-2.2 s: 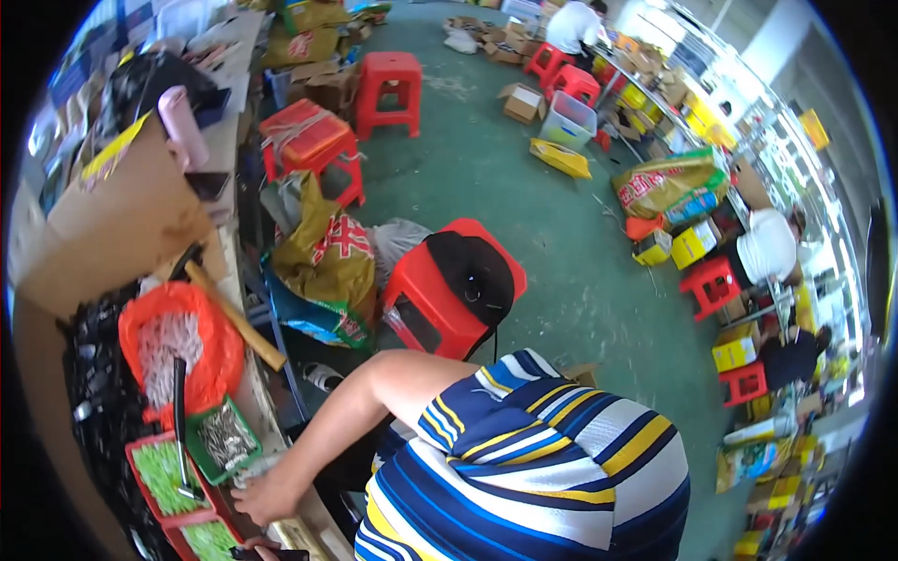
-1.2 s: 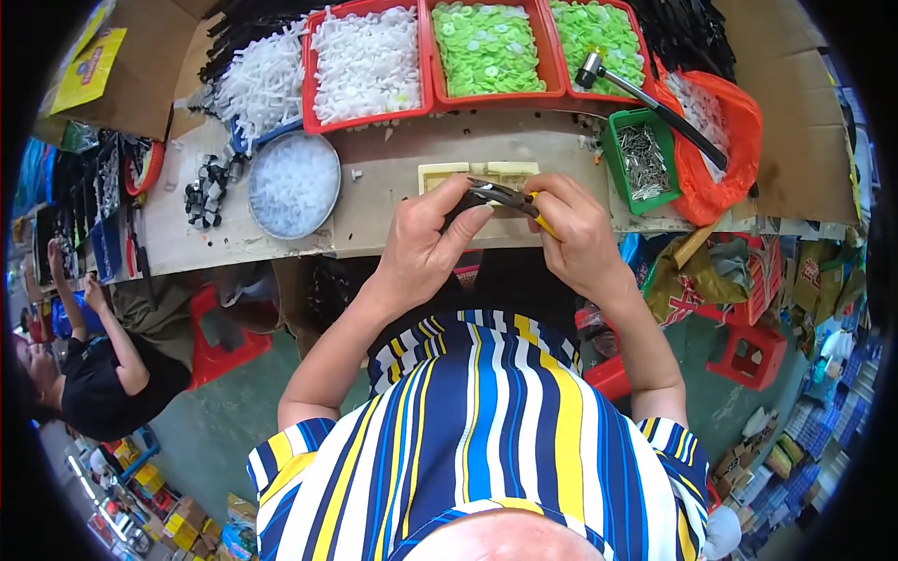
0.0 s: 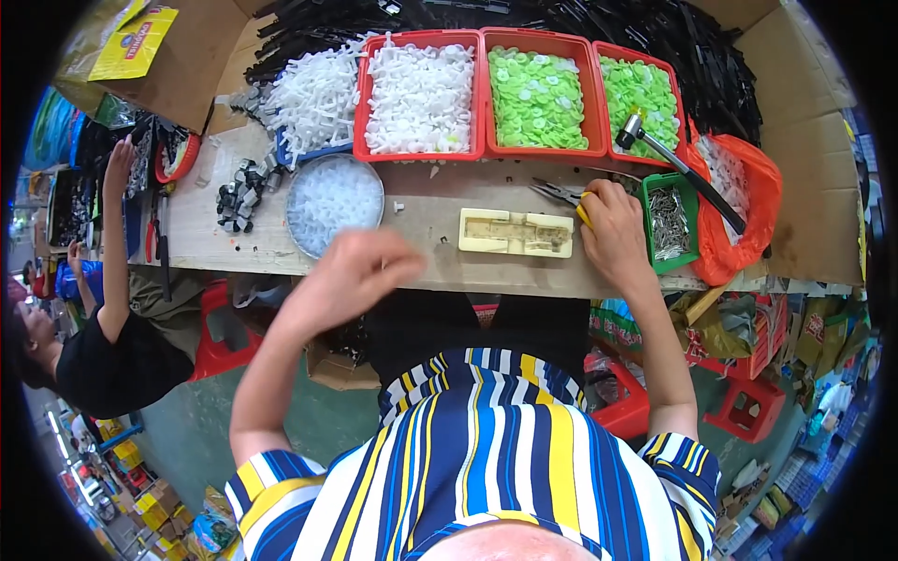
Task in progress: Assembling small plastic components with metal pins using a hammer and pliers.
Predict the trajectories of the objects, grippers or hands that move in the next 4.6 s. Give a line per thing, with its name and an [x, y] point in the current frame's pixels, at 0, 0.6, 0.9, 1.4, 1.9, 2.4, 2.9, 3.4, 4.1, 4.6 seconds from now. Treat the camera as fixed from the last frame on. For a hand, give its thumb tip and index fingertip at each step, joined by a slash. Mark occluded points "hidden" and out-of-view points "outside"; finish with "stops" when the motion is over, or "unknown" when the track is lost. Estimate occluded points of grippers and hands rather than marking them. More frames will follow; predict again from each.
black plastic housing base: hidden hidden hidden [538, 198] [499, 227] [498, 228] [494, 229] [504, 230] [497, 230] [520, 231]
small gray motor: hidden hidden hidden hidden [249, 223] [262, 235] [462, 243] [479, 226] stops
left hand: [413, 265]/[415, 256] [429, 4]/outside [470, 36]/[476, 22] [365, 210]/[361, 193] [248, 235]/[245, 217] [268, 243]/[265, 223] [455, 232]/[445, 238] [468, 238]/[457, 218] [475, 250]/[476, 223] [435, 139]/[433, 129]
right hand: [592, 221]/[586, 204] [590, 235]/[587, 199] [589, 180]/[588, 146] [554, 215]/[550, 192] [540, 248]/[519, 220] [532, 254]/[518, 226] [513, 261]/[506, 228] [488, 240]/[490, 219] [504, 245]/[499, 218] [671, 225]/[676, 215]

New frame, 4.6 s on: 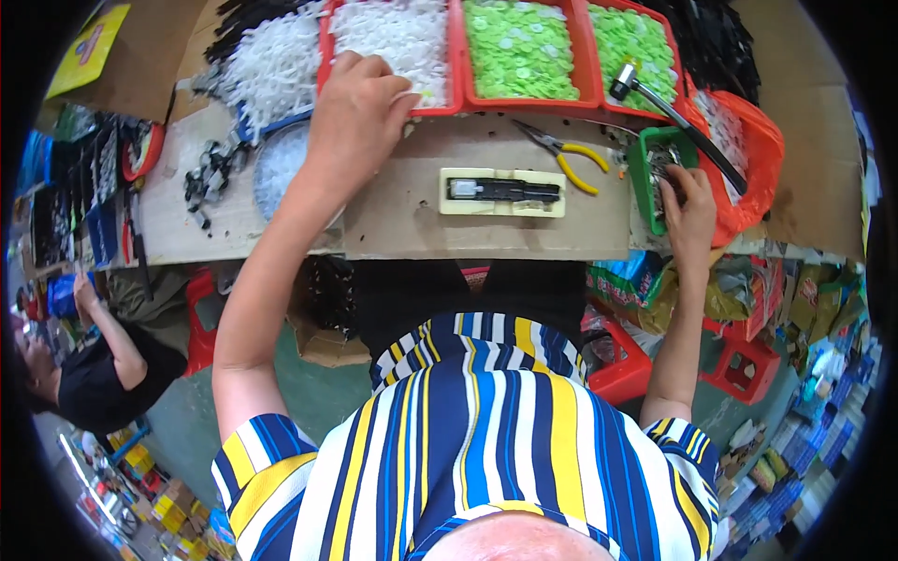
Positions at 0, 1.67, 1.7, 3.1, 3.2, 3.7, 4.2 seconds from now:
white plastic gear: hidden hidden hidden [530, 180] [534, 185] [553, 198] [532, 198]
thin metal pin: hidden hidden hidden hidden [607, 161] [558, 195] [532, 191]
left hand: [404, 97]/[401, 87] [408, 56]/[401, 51] [409, 55]/[402, 50] [510, 181]/[519, 165] [514, 185]/[525, 172] [532, 196]/[542, 182] [526, 207]/[530, 173]
right hand: [665, 181]/[670, 170] [644, 155]/[647, 150] [645, 156]/[648, 151] [642, 159]/[642, 150] [613, 169]/[613, 156] [561, 199]/[559, 187] [541, 205]/[546, 194]

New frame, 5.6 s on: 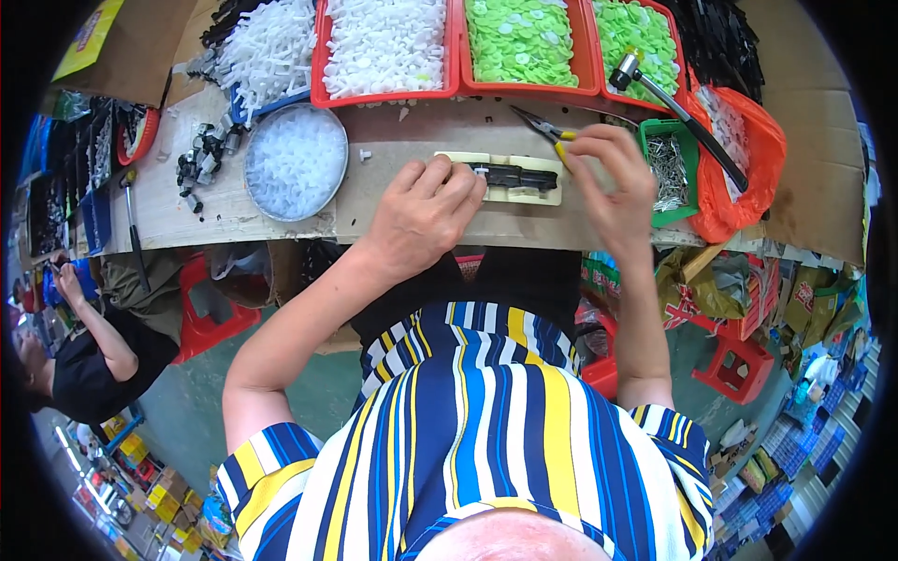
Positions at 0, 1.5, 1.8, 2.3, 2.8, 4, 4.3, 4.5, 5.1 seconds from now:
green plastic gear: hidden [520, 82] [571, 115] [572, 128] [552, 147] [492, 179] [488, 177] hidden hidden
thin metal pin: hidden hidden [597, 132] [581, 136] [553, 142] hidden hidden hidden hidden
left hand: [465, 206]/[474, 181] [549, 63]/[543, 65] [569, 107]/[563, 106] [566, 128]/[562, 123] [541, 151]/[541, 141] [461, 211]/[485, 185] [458, 212]/[479, 185] [461, 212]/[480, 183] [516, 157]/[528, 140]
right hand: [574, 159]/[577, 149] [674, 168]/[675, 156] [609, 149]/[617, 139] [588, 153]/[596, 146] [564, 154]/[570, 139] [503, 183]/[505, 176] [500, 186]/[502, 178] [503, 188]/[503, 179] [669, 169]/[673, 160]

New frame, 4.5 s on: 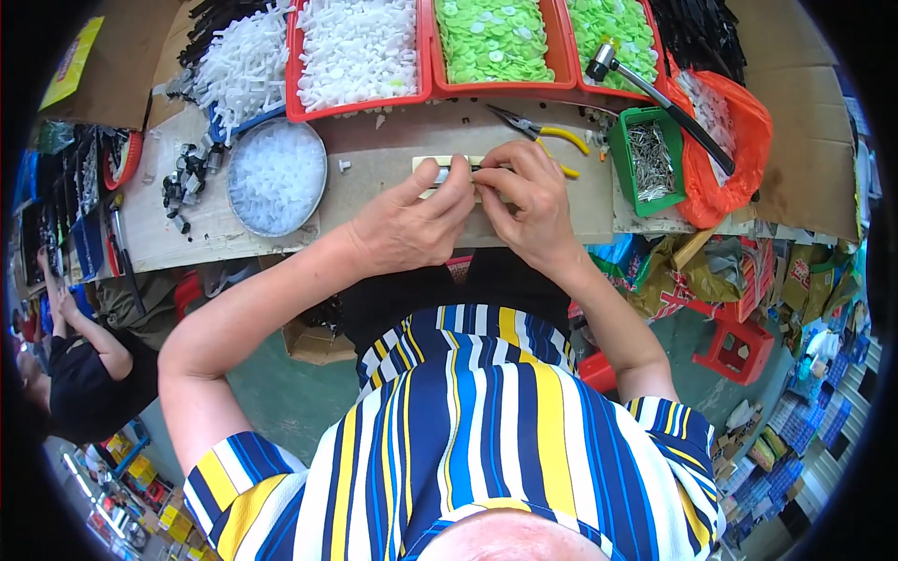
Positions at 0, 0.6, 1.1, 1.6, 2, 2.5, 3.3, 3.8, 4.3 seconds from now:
green plastic gear: hidden hidden hidden hidden hidden [577, 118] [546, 138] [515, 152] [488, 170]
thin metal pin: hidden hidden hidden hidden [655, 151] [584, 121] [547, 144] [522, 154] hidden
left hand: [443, 216]/[459, 186] [494, 158]/[504, 140] [568, 33]/[564, 30] [572, 29]/[570, 27] [578, 37]/[569, 28] [565, 105]/[562, 111] [537, 146]/[532, 134] [520, 169]/[514, 143] [488, 194]/[479, 158]
right hand: [483, 189]/[482, 180] [652, 157]/[656, 148] [639, 155]/[642, 148] [651, 157]/[656, 157] [656, 155]/[659, 153] [588, 123]/[599, 119] [553, 144]/[562, 132] [527, 162]/[534, 152] [502, 180]/[506, 169]

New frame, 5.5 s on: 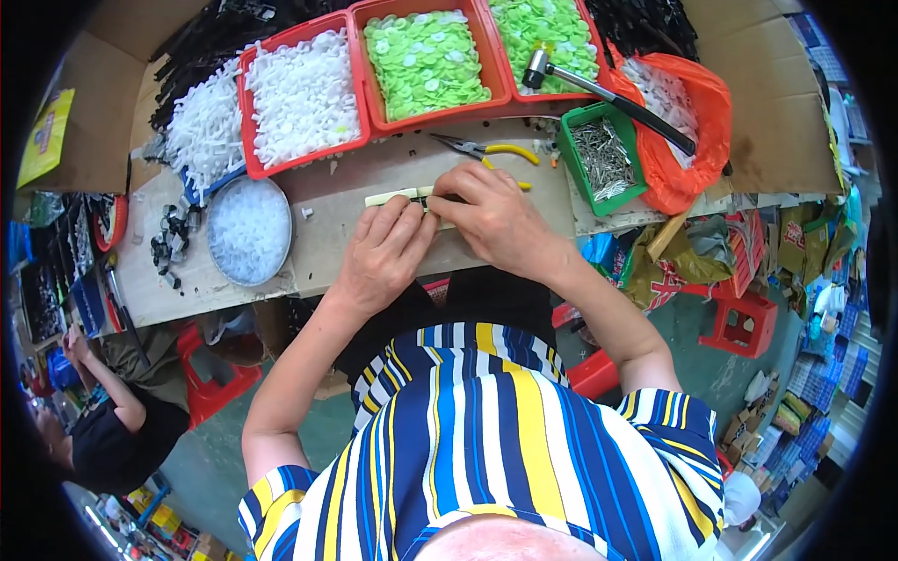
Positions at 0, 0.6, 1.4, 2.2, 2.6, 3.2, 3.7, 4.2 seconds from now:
white plastic lever: hidden hidden hidden hidden [248, 117] [241, 230] [314, 227] [377, 225]
white plastic lever: hidden hidden hidden [683, 101] [700, 99] [677, 80] [400, 222] [411, 231]
left hand: [424, 237]/[428, 216] [422, 236]/[423, 216] [321, 130]/[315, 121] [319, 117]/[313, 103] [272, 114]/[265, 115] [256, 222]/[250, 218] [325, 234]/[318, 214] [388, 234]/[385, 217]
right hand: [456, 222]/[436, 203] [666, 110]/[671, 118] [655, 105]/[657, 105] [689, 97]/[684, 93] [708, 94]/[700, 85] [673, 83]/[666, 57] [424, 224]/[424, 206] [430, 233]/[428, 216]

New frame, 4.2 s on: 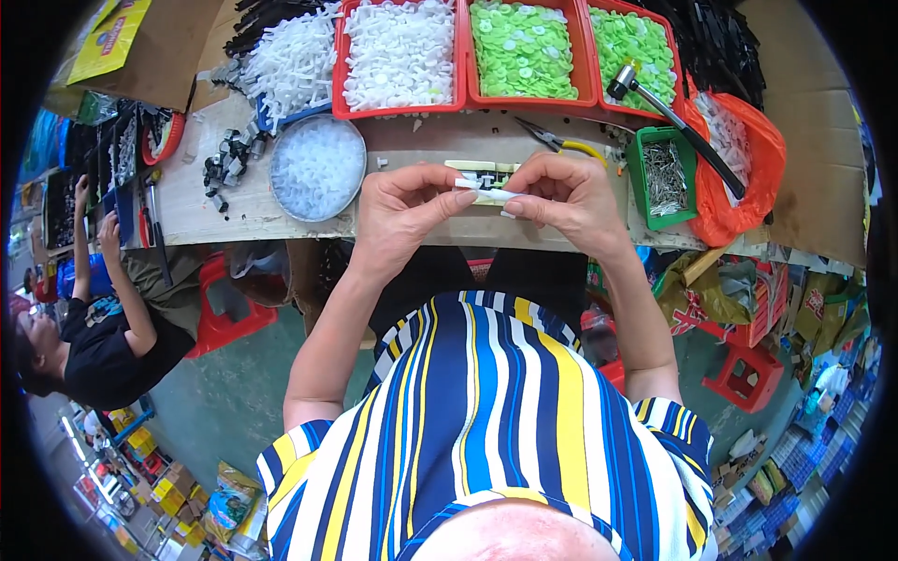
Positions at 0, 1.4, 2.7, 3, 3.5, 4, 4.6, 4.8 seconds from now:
white plastic lever: [469, 185] [524, 183] [517, 180] stops
white plastic lever: [502, 198] [541, 185] stops
black plastic housing cover: hidden hidden [661, 2] [534, 135] [497, 183] [514, 185] [510, 183] [507, 183]
left hand: [465, 198]/[465, 182] [509, 187]/[509, 173] [483, 185]/[486, 167] [493, 129]/[492, 102] [437, 154]/[426, 130] [494, 197]/[493, 174] [504, 209]/[507, 186] [487, 212]/[494, 192]
right hand: [505, 207]/[506, 191] [543, 203]/[544, 180] [665, 15]/[670, 8] [579, 156]/[568, 127] [522, 203]/[523, 172] [514, 201]/[514, 171] stops

